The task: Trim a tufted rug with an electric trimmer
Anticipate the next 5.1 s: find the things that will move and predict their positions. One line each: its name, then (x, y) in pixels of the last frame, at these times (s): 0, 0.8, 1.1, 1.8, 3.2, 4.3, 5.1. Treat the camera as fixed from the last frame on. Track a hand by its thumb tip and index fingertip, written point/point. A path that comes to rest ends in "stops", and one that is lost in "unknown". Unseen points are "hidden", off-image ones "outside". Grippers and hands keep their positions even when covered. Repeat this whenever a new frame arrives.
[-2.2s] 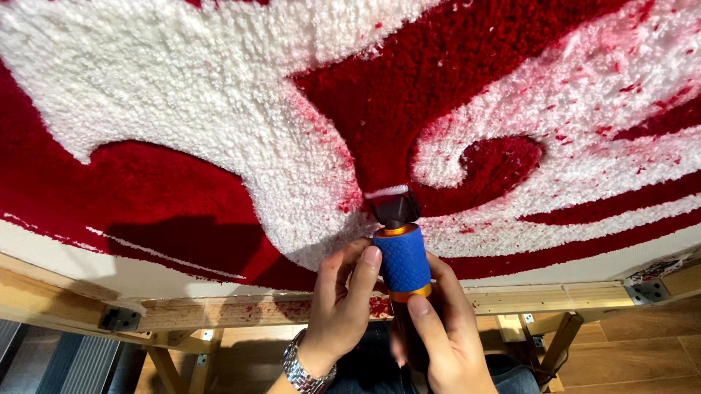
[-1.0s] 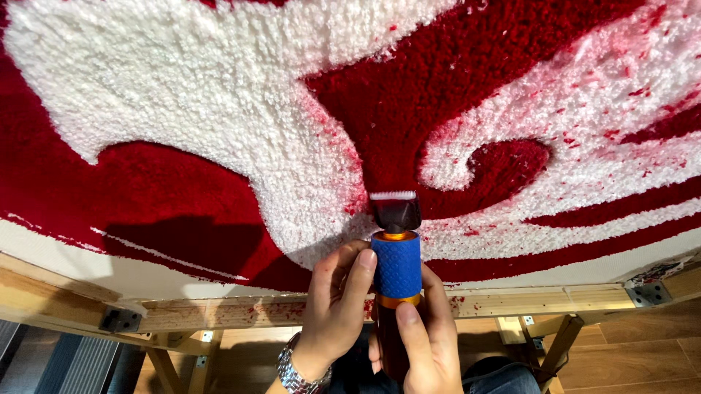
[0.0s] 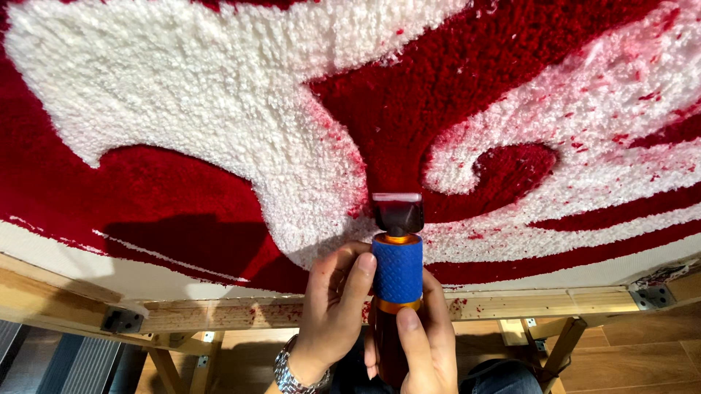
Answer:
electric trimmer with blue grip: (398, 303) (395, 296) (398, 303) (393, 294) (384, 295) (380, 285) (390, 290)
left hand: (368, 258)/(383, 269) (365, 253)/(381, 264) (368, 258)/(385, 267) (363, 250)/(379, 263) (356, 248)/(375, 257) (352, 235)/(373, 245) (362, 242)/(377, 252)
right hand: (406, 310)/(398, 264) (404, 302)/(397, 260) (406, 307)/(397, 264) (404, 301)/(396, 257) (389, 306)/(388, 258) (384, 296)/(384, 246) (399, 297)/(382, 253)

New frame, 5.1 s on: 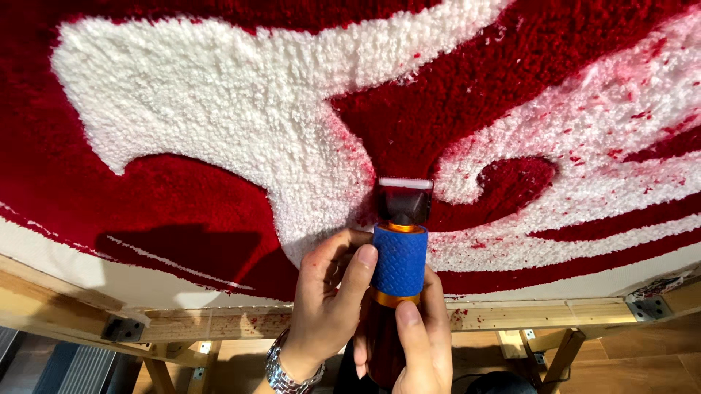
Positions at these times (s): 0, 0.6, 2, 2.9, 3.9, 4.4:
electric trimmer with blue grip: (396, 297) (401, 289) (417, 302) (412, 292) (414, 294) (412, 281)
left hand: (370, 250)/(384, 260) (373, 241)/(385, 252) (389, 257)/(393, 270) (384, 249)/(392, 258) (382, 248)/(391, 258) (382, 236)/(389, 245)
right hand: (406, 304)/(388, 261) (411, 296)/(393, 248) (434, 309)/(404, 266) (428, 301)/(415, 253) (427, 301)/(404, 255) (425, 288)/(414, 239)

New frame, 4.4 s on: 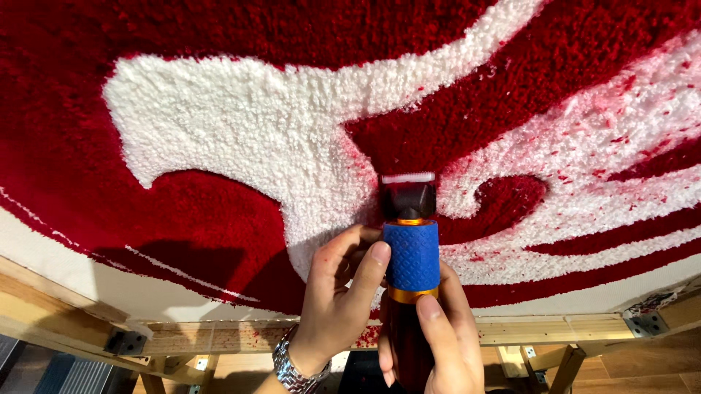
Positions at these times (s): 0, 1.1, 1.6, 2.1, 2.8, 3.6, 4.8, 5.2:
electric trimmer with blue grip: (413, 291) (419, 290) (423, 300) (419, 290) (418, 285) (433, 310) (485, 332) (499, 331)
left hand: (385, 248)/(391, 257) (389, 247)/(396, 256) (391, 255)/(400, 259) (387, 247)/(396, 254) (384, 241)/(391, 248) (404, 265)/(408, 269) (477, 313)/(477, 304) (488, 313)/(488, 312)
right hand: (426, 298)/(414, 252) (431, 296)/(412, 256) (437, 306)/(416, 260) (434, 296)/(415, 251) (431, 290)/(414, 246) (439, 316)/(420, 278) (482, 334)/(469, 304) (494, 332)/(485, 302)

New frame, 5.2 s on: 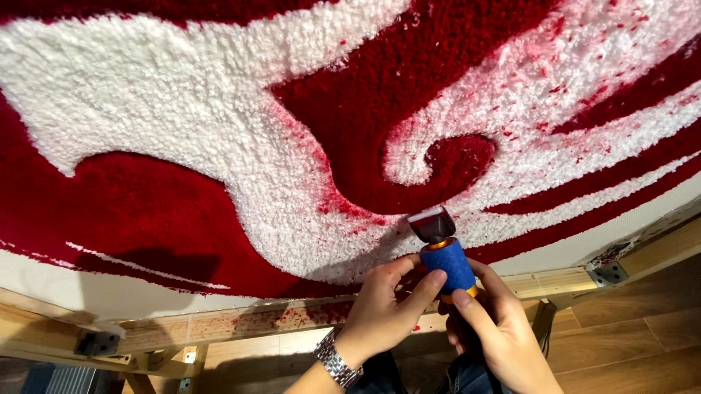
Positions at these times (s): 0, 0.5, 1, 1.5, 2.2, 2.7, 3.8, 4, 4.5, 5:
electric trimmer with blue grip: (459, 291) (473, 291) (513, 275) (526, 267) (528, 261) (521, 260) (501, 256) (497, 255) (488, 257) (500, 276)
left hand: (444, 275)/(447, 274) (461, 281)/(464, 274) (491, 270)/(494, 267) (496, 263)/(496, 242) (496, 258)/(499, 237) (487, 257)/(490, 235) (466, 257)/(472, 244) (462, 256)/(468, 243) (456, 256)/(464, 260) (471, 272)/(472, 258)
right hand: (455, 293)/(448, 265) (467, 293)/(466, 262) (493, 281)/(502, 247) (506, 279)/(513, 234) (508, 274)/(512, 223) (501, 274)/(498, 222) (482, 272)/(481, 221) (478, 271)/(478, 222) (469, 271)/(468, 222) (481, 287)/(490, 243)

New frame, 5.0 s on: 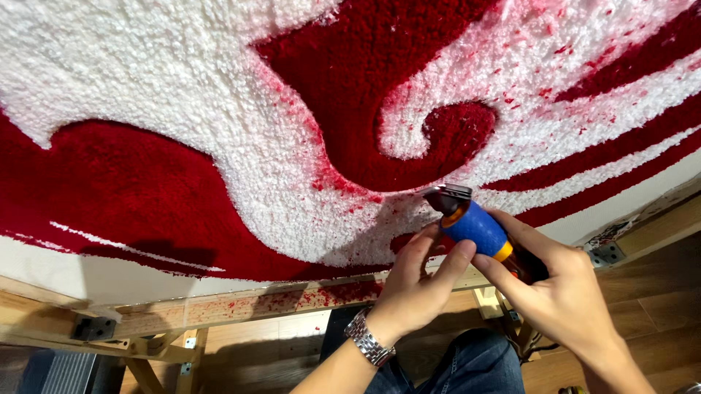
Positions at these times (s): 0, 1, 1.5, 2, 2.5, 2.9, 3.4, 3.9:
electric trimmer with blue grip: (498, 251) (495, 251) (491, 251) (483, 249) (478, 248) (473, 248) (465, 248) (454, 251)
left hand: (469, 246)/(470, 234) (464, 240)/(470, 218) (459, 239)/(466, 220) (452, 237)/(459, 222) (445, 239)/(452, 220) (439, 239)/(447, 218) (433, 238)/(442, 223) (423, 241)/(430, 233)
right hand: (479, 262)/(488, 219) (476, 259)/(487, 216) (472, 259)/(483, 215) (464, 257)/(474, 215) (460, 258)/(471, 212) (454, 258)/(463, 212) (448, 257)/(457, 213) (437, 260)/(450, 213)

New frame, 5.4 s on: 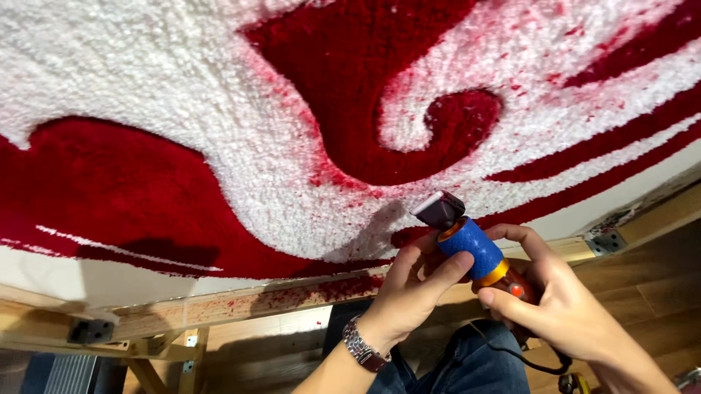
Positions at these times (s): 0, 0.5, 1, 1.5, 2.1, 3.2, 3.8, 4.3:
electric trimmer with blue grip: (491, 273) (514, 254) (515, 249) (534, 240) (534, 238) (511, 232) (502, 233) (494, 233)
left hand: (468, 257)/(473, 237) (481, 246)/(478, 241) (478, 240)/(492, 243) (509, 266)/(499, 241) (498, 267)/(520, 235) (467, 254)/(494, 230) (458, 255)/(486, 232) (446, 254)/(476, 234)
right hand: (479, 291)/(478, 241) (484, 347)/(486, 350) (532, 269)/(543, 233) (550, 252)/(564, 224) (549, 250)/(571, 222) (518, 249)/(544, 216) (509, 251)/(535, 217) (500, 252)/(524, 217)

